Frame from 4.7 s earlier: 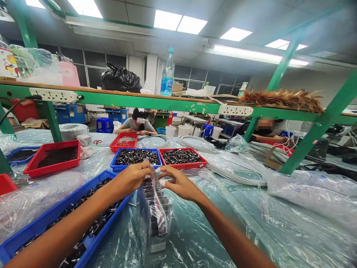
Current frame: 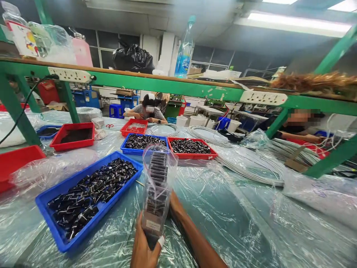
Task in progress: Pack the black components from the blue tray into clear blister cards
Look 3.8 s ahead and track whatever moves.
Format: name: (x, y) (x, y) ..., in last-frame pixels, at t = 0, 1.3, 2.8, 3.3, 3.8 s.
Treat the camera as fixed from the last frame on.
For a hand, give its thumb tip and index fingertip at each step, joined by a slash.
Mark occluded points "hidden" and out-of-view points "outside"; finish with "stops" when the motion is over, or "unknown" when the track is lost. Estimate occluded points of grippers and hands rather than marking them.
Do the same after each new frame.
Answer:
clear zip bag: (157, 190) (184, 151) hidden hidden (36, 246)
stack of blister cards: (157, 192) (176, 155) (172, 170) stops
pinkish bag of crumpled plastic: (53, 168) (53, 168) (53, 168) (53, 168) (33, 172)
left hand: (159, 235)/(142, 213) (171, 129)/(168, 129) unknown

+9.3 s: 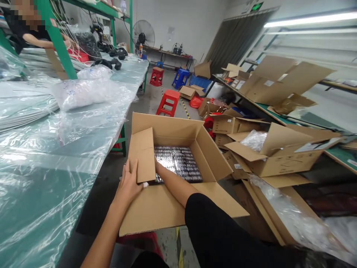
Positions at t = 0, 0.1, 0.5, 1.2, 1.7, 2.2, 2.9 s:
open cardboard box: (176, 173) (176, 174) (176, 173) (173, 173) (174, 172) (176, 164) (168, 173)
bagged pack of blister cards: hidden hidden (156, 169) (164, 164) (171, 114) (20, 137) (24, 140)
bagged pack of blister cards: hidden hidden hidden (163, 172) (163, 172) (177, 169) (183, 168)
left hand: (143, 182)/(135, 162) (136, 178)/(130, 161) (129, 177)/(126, 162) (131, 177)/(127, 163) (130, 180)/(127, 163) (132, 177)/(127, 163) (127, 181)/(125, 164)

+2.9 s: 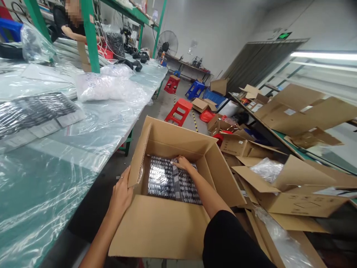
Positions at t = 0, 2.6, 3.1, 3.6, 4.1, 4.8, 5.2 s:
bagged pack of blister cards: (186, 182) (45, 101) stops

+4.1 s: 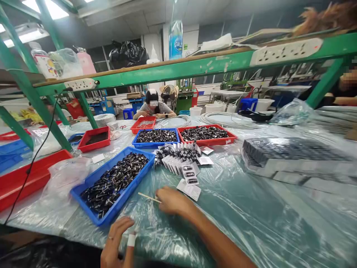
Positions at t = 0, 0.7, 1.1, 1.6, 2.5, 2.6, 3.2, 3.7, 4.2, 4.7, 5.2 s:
thin wooden stick: (153, 199) (200, 159) (182, 169) (176, 172) (173, 172) (171, 174) (172, 168) (167, 174) (160, 183) (152, 193) (152, 193)
single blister card: (189, 190) (180, 192) (172, 194) (170, 193) (171, 193) (171, 193) (172, 191) (164, 179) (159, 177) (164, 178) (158, 176)
left hand: (131, 233)/(135, 224) (178, 200)/(176, 189) (172, 198)/(170, 191) (171, 197)/(168, 193) (170, 196)/(169, 191) (170, 197)/(169, 191) (170, 197)/(170, 188) (159, 176)/(162, 173) (158, 172)/(161, 172) (159, 178)/(162, 170) (157, 176)/(160, 172)
right hand: (168, 202)/(163, 200) (183, 158)/(182, 165) (170, 166)/(168, 178) (166, 168)/(166, 181) (165, 170)/(168, 183) (165, 172)/(169, 185) (167, 169)/(171, 179) (175, 173)/(176, 171) (161, 176)/(160, 171) (160, 157)/(164, 156) (160, 179)/(157, 175)

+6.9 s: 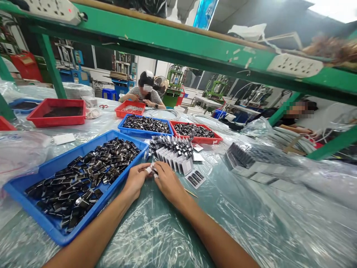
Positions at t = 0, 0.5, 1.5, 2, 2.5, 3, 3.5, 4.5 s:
thin wooden stick: (189, 191) (184, 189) (177, 185) (207, 159) (188, 155) (173, 153) (175, 157) (175, 162)
single blister card: (151, 170) (152, 171) (159, 181) (166, 196) (162, 186) (163, 187) (160, 188) (158, 190)
left hand: (154, 168)/(152, 164) (156, 169)/(153, 164) (152, 160)/(152, 150) (155, 210)/(166, 207) (162, 193)/(163, 181) (159, 193)/(158, 182) (160, 193)/(157, 183) (160, 196)/(154, 184)
right hand: (159, 176)/(151, 166) (157, 171)/(155, 169) (187, 192)/(184, 193) (201, 166)/(199, 169) (170, 164)/(170, 171) (164, 162)/(161, 157) (164, 155)/(168, 170) (163, 158)/(166, 173)

